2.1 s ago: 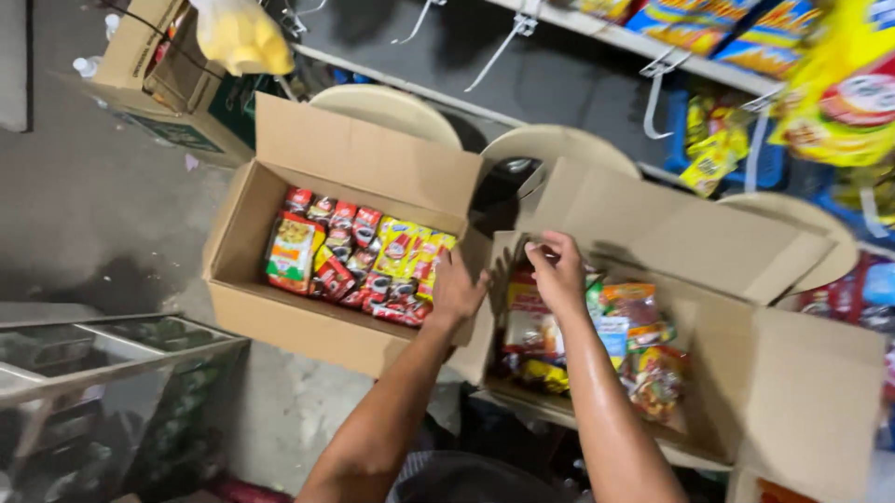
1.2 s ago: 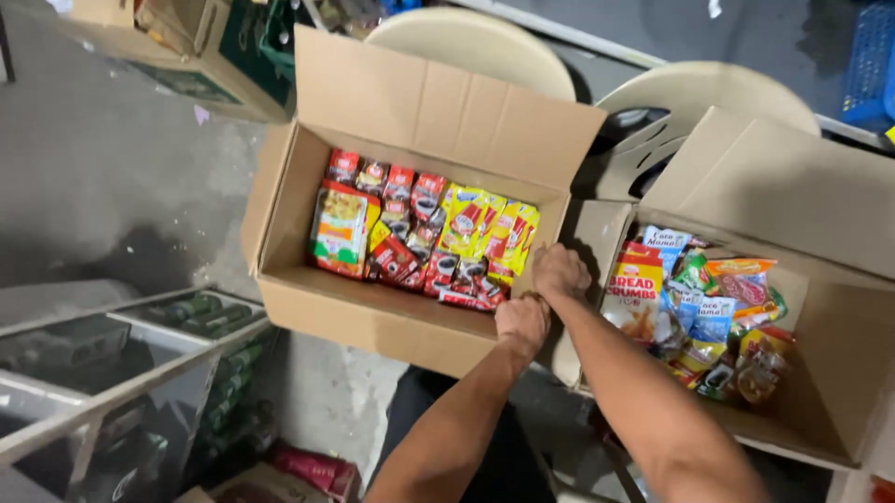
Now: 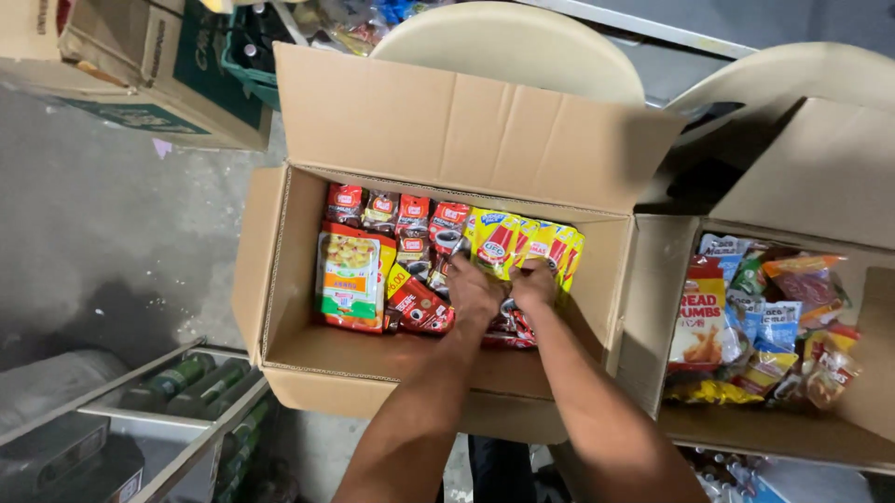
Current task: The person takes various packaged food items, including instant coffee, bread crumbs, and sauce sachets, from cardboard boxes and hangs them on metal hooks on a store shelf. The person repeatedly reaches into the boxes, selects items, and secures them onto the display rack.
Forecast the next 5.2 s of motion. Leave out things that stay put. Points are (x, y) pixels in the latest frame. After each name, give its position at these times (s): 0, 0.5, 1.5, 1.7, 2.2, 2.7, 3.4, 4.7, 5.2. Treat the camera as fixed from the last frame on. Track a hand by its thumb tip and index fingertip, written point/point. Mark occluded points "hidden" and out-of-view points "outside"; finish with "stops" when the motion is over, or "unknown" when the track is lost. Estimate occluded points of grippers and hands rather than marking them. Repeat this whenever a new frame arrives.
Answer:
yellow UFC ketchup pouch: (495, 245) (509, 270) (595, 353) (728, 431) outside hidden hidden hidden hidden
left hand: (507, 283)/(461, 260) (514, 322)/(513, 303) (602, 445)/(560, 362) outside/(669, 455) outside unknown
right hand: (513, 268)/(524, 268) (522, 294)/(519, 291) (607, 396)/(596, 376) (726, 433)/(701, 413) outside unknown

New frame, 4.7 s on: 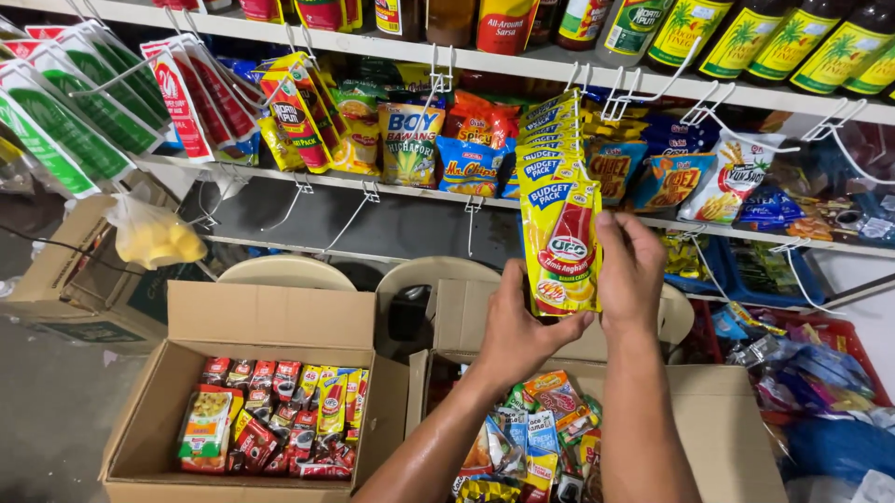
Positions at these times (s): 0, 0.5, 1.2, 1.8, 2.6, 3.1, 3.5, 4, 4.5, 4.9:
yellow UFC ketchup pouch: (562, 246) (561, 247) (563, 244) (554, 216) (533, 192) stops
yellow UFC ketchup pouch: hidden hidden (333, 399) (333, 399) (333, 399) (333, 399) (333, 399) (336, 395) (351, 396) (331, 410)
left hand: (591, 314)/(548, 279) (588, 310)/(546, 277) (586, 314)/(547, 276) (567, 280)/(530, 247) (427, 344)/(427, 318) (273, 367)/(277, 352) (241, 418)/(245, 420) (287, 417)/(295, 415) (324, 405)/(321, 396) (317, 402)/(318, 402)
right hand: (605, 217)/(592, 223) (601, 190)/(585, 205) (610, 183)/(607, 222) (591, 175)/(594, 195) (447, 324)/(437, 327) (300, 334)/(279, 344) (306, 385)/(317, 388) (334, 412)/(342, 408) (329, 402)/(341, 396) (307, 409)/(313, 405)

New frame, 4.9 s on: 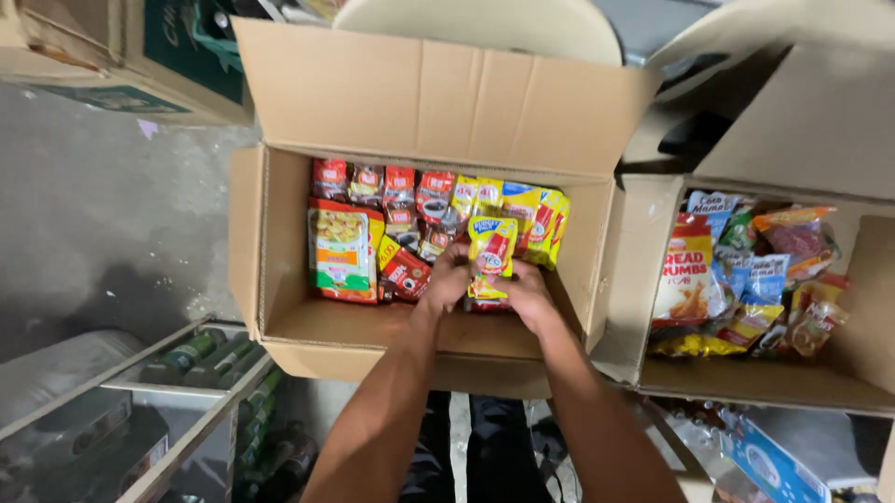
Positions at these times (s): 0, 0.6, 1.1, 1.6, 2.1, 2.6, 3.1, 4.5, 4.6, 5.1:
yellow UFC ketchup pouch: (489, 258) (551, 297) outside outside outside outside outside hidden hidden hidden
left hand: (483, 258)/(478, 254) (534, 378)/(535, 321) outside unknown
right hand: (486, 278)/(486, 268) (549, 364)/(548, 335) outside unknown

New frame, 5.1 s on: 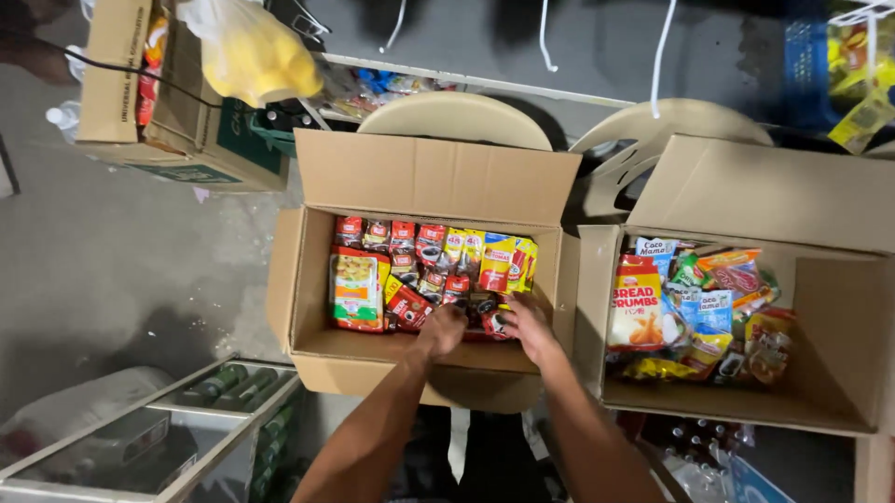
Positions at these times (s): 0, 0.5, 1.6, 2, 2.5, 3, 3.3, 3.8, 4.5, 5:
yellow UFC ketchup pouch: (522, 265) (522, 265) (512, 245) (518, 246) (506, 259) (488, 297) (483, 315) (528, 364) outside outside
yellow, red and blue Mang Tomas sachet: (495, 263) (488, 248) (430, 267) stops
left hand: (459, 331)/(460, 326) (478, 267)/(486, 257) (503, 270)/(493, 248) (498, 273)/(499, 252) (495, 282)/(493, 267) (480, 315)/(489, 286) (471, 321)/(486, 311) (522, 380)/(543, 365) outside unknown
right hand: (508, 298)/(508, 291) (482, 268)/(487, 259) (499, 265)/(534, 253) (507, 261)/(522, 253) (492, 275)/(502, 274) (488, 307)/(495, 293) (479, 333)/(488, 316) (553, 398)/(552, 367) outside outside

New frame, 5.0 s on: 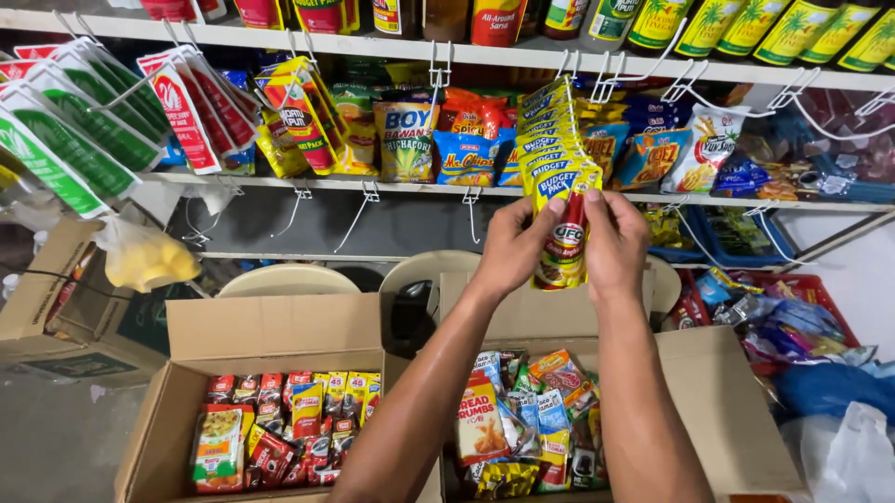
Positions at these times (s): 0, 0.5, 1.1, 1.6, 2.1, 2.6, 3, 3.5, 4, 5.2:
white wire display hook: (571, 103) (571, 103) (571, 103) (571, 103) (571, 103) (571, 103) (571, 103) (571, 103) (571, 103) (556, 121)
left hand: (559, 204)/(566, 210) (568, 199)/(574, 205) (565, 201)/(571, 211) (562, 193)/(567, 206) (540, 229)/(522, 220) (518, 336)/(511, 282) (407, 302)/(406, 260) (421, 252)/(425, 236) (533, 99)/(533, 88) (551, 85)/(540, 94)
right hand: (594, 193)/(580, 197) (596, 186)/(583, 191) (596, 186)/(582, 190) (594, 168)/(575, 184) (609, 212)/(612, 223) (514, 284)/(484, 278) (427, 277)/(384, 276) (529, 236)/(532, 220) (590, 122)/(588, 105) (561, 86)/(552, 101)

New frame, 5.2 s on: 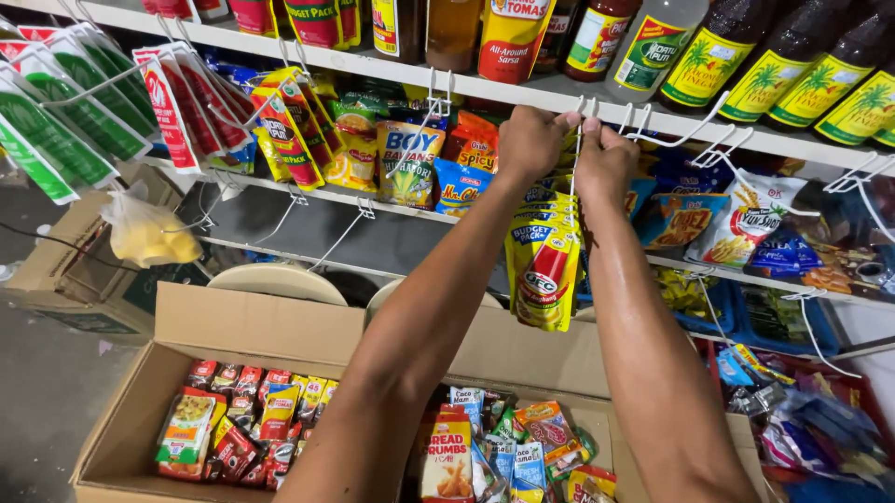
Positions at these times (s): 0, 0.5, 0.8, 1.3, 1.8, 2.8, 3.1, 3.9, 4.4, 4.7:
white wire display hook: (578, 156) (577, 157) (581, 156) (581, 166) (581, 161) (574, 166) (572, 168) (559, 160) (554, 165) (554, 169)
left hand: (576, 114)/(563, 123) (576, 116)/(558, 132) (567, 116)/(575, 132) (581, 125)/(580, 129) (582, 117)/(572, 128) (573, 123)/(553, 146) (576, 126)/(549, 152) (556, 114)/(535, 109) (550, 115)/(548, 118) (545, 114)/(535, 121)
right hand: (590, 116)/(578, 131) (587, 113)/(582, 129) (590, 113)/(583, 139) (592, 119)/(586, 133) (599, 116)/(590, 122) (585, 124)/(580, 144) (583, 126)/(578, 147) (570, 125)/(568, 149) (565, 124)/(557, 145) (560, 124)/(552, 147)

